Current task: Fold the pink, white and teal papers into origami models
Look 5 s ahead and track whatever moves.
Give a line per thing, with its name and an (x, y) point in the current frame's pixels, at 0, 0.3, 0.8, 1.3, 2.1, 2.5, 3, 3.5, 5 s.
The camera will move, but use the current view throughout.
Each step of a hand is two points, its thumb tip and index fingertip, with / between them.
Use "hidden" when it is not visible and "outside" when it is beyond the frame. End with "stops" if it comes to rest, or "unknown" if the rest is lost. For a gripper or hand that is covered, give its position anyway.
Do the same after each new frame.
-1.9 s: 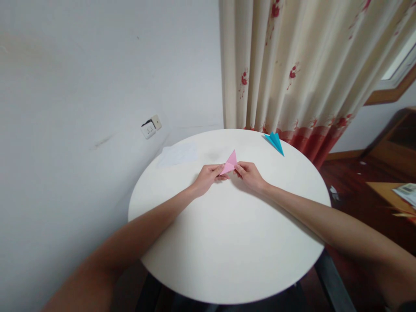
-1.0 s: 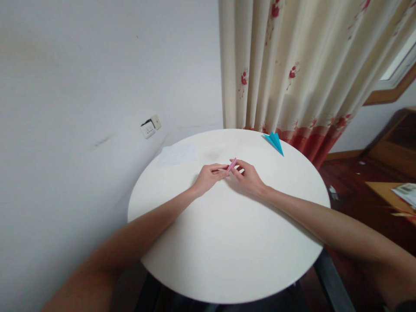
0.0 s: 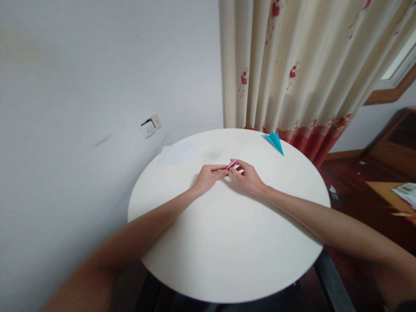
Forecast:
pink origami paper: (231, 166) (231, 166) (228, 171) (223, 169) (227, 166) (228, 166) (227, 168) (228, 168) (234, 169)
left hand: (230, 172)/(229, 166) (229, 169)/(231, 167) (227, 167)/(230, 168) (222, 167)/(227, 163) (226, 166)/(223, 156) (232, 176)/(227, 158) (233, 177)/(227, 159) (233, 178)/(228, 160) (234, 180)/(229, 163)
right hand: (231, 169)/(227, 166) (232, 170)/(228, 161) (234, 171)/(226, 161) (230, 174)/(222, 163) (231, 170)/(229, 160) (231, 170)/(229, 170) (230, 172)/(227, 167) (231, 171)/(231, 175) (233, 167)/(239, 173)

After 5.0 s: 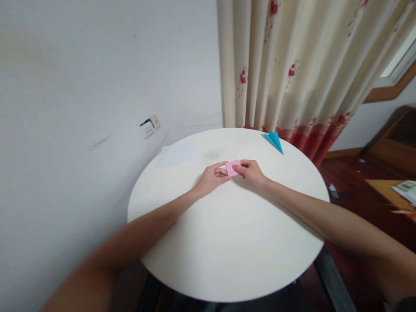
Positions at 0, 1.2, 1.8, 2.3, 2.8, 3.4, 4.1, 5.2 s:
pink origami paper: (233, 168) (232, 169) (231, 168) (231, 169) (231, 172) (233, 172) (231, 172) (228, 176)
left hand: (233, 179)/(229, 163) (227, 168)/(225, 168) (230, 170)/(228, 168) (228, 169)/(226, 172) (229, 171)/(226, 176) (230, 172)/(226, 176) (230, 170)/(227, 176) (231, 174)/(230, 178)
right hand: (233, 166)/(239, 172) (231, 167)/(236, 177) (231, 166)/(237, 176) (231, 168)/(234, 177) (230, 168)/(229, 170) (239, 156)/(236, 169) (229, 170)/(234, 177) (229, 171)/(232, 177)

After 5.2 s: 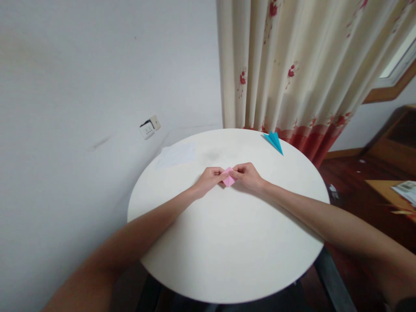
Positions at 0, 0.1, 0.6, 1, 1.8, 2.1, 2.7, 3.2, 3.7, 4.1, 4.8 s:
pink origami paper: (228, 177) (228, 179) (229, 179) (227, 183) (227, 177) (228, 168) (226, 161) (226, 165) (225, 171) (224, 171) (227, 173)
left hand: (231, 175)/(229, 179) (230, 173)/(229, 179) (230, 173)/(228, 176) (228, 175)/(228, 177) (225, 170)/(224, 172) (219, 163)/(219, 163) (212, 158)/(211, 158) (215, 161)/(212, 162) (218, 164)/(217, 163) (224, 173)/(226, 169) (226, 178)/(226, 179)
right hand: (229, 172)/(232, 178) (229, 171)/(233, 179) (231, 172)/(232, 177) (230, 175)/(231, 179) (234, 170)/(232, 173) (238, 161)/(237, 165) (241, 158)/(241, 160) (240, 162)/(239, 164) (237, 170)/(234, 169) (231, 177)/(227, 175) (232, 176)/(230, 173)

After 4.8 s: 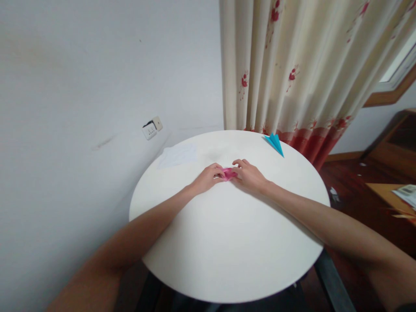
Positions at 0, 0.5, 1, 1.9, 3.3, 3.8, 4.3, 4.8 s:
left hand: (227, 179)/(226, 180) (226, 177)/(225, 178) (223, 171)/(222, 171) (226, 174)/(224, 165) (223, 168)/(222, 168) (220, 172)/(222, 168) (222, 168)/(222, 168) (224, 174)/(223, 167)
right hand: (233, 177)/(231, 174) (235, 176)/(234, 176) (235, 172)/(233, 175) (231, 174)/(231, 177) (228, 178)/(231, 178) (238, 178)/(235, 176) (237, 180)/(234, 180) (233, 182)/(236, 185)

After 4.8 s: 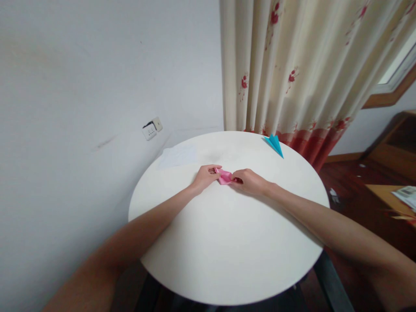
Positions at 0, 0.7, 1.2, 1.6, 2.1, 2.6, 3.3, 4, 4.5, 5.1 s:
pink origami paper: (225, 177) (231, 165) (257, 144) stops
white paper sheet: (178, 157) (178, 157) (178, 157) (178, 157) (178, 157) (178, 157) (178, 157) (178, 157) (178, 157) (221, 173)
left hand: (224, 175)/(223, 168) (213, 163)/(215, 159) (215, 165)/(217, 161) (216, 164)/(217, 161) (215, 165)/(217, 161) (215, 164)/(217, 161) (216, 168)/(218, 163) (204, 165)/(207, 161) (188, 163)/(184, 159) (220, 181)/(223, 171)
right hand: (233, 183)/(235, 186) (239, 172)/(239, 176) (261, 148)/(260, 150) (262, 149)/(263, 149) (261, 150)/(265, 142) (260, 149)/(262, 141) (241, 165)/(241, 166) (234, 174)/(233, 175) (234, 173)/(233, 175) (243, 162)/(238, 163)

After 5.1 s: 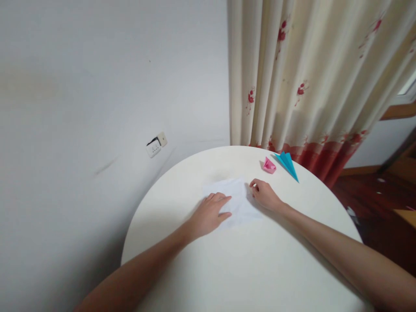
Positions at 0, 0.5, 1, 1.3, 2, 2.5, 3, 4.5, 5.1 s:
left hand: (230, 213)/(233, 199) (227, 211)/(225, 189) (226, 210)/(224, 190) (225, 210)/(224, 189) (221, 201)/(223, 201) (220, 195)/(223, 197) (217, 189)/(218, 194) (218, 190)/(220, 197) (230, 198)/(232, 201)
right hand: (256, 188)/(249, 187) (242, 194)/(238, 187) (238, 204)/(235, 189) (238, 204)/(235, 189) (241, 198)/(240, 201) (248, 187)/(244, 188) (249, 187)/(251, 194) (249, 191)/(258, 204) (242, 195)/(244, 206)

